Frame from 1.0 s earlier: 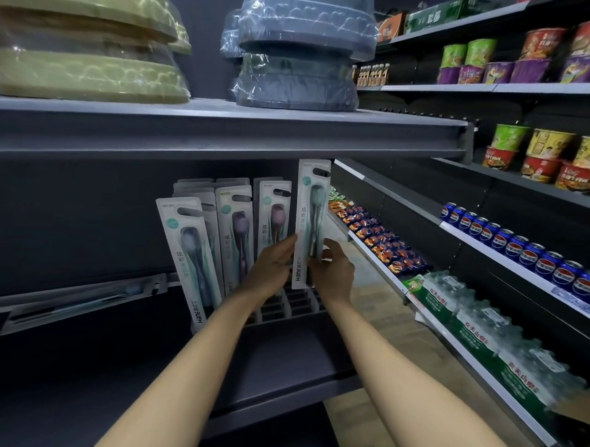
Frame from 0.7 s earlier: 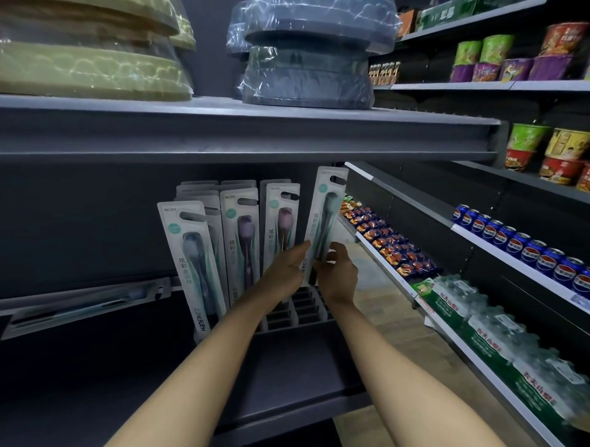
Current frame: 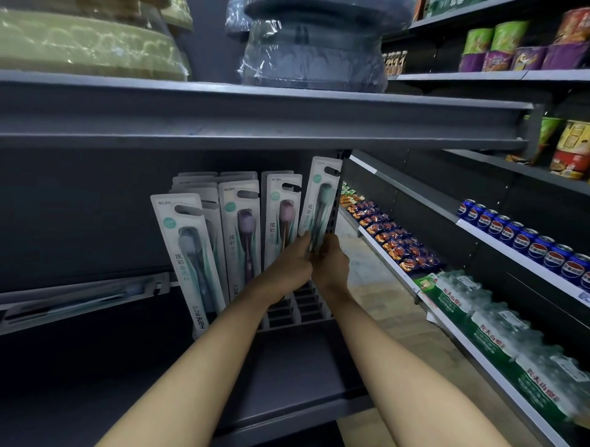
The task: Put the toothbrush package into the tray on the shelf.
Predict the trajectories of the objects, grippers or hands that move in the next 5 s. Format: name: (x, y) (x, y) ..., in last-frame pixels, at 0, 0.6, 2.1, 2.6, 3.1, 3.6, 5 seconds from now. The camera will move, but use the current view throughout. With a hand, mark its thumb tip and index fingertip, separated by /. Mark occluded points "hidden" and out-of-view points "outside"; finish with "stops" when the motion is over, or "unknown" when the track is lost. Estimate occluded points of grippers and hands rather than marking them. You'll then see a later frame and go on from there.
green toothbrush package: (319, 214) (312, 219) (317, 221) (318, 221) (317, 229) stops
left hand: (302, 268)/(306, 231) (311, 268)/(323, 242) (310, 271)/(316, 239) (305, 290)/(325, 258) (201, 356)/(229, 307) (53, 382)/(89, 327) outside
right hand: (313, 253)/(317, 244) (305, 255)/(315, 242) (305, 260)/(317, 250) (313, 280)/(320, 269) (238, 337)/(232, 323) (129, 353)/(127, 334) (110, 314)/(109, 290)

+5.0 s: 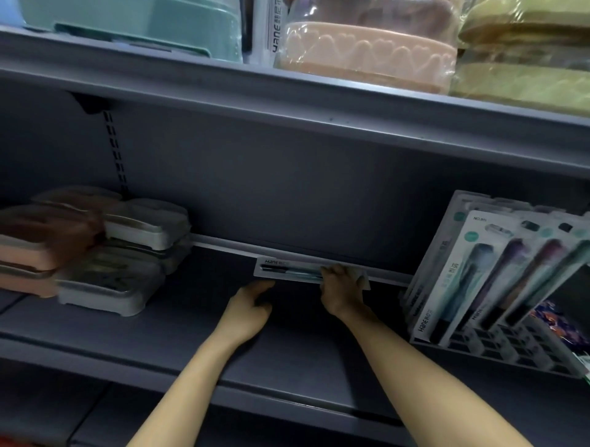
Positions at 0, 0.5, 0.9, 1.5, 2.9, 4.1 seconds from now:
blue toothbrush package: (311, 273) (312, 286) (313, 286) (324, 294) (474, 358) (468, 290)
left hand: (264, 305)/(273, 278) (269, 304)/(280, 277) (272, 302)/(286, 276) (281, 289)/(288, 260) (451, 348)/(454, 343) (436, 314)/(456, 295)
right hand: (327, 287)/(323, 267) (316, 288)/(321, 279) (312, 291)/(318, 278) (325, 284)/(325, 281) (554, 329)/(568, 306) (448, 335)/(454, 320)

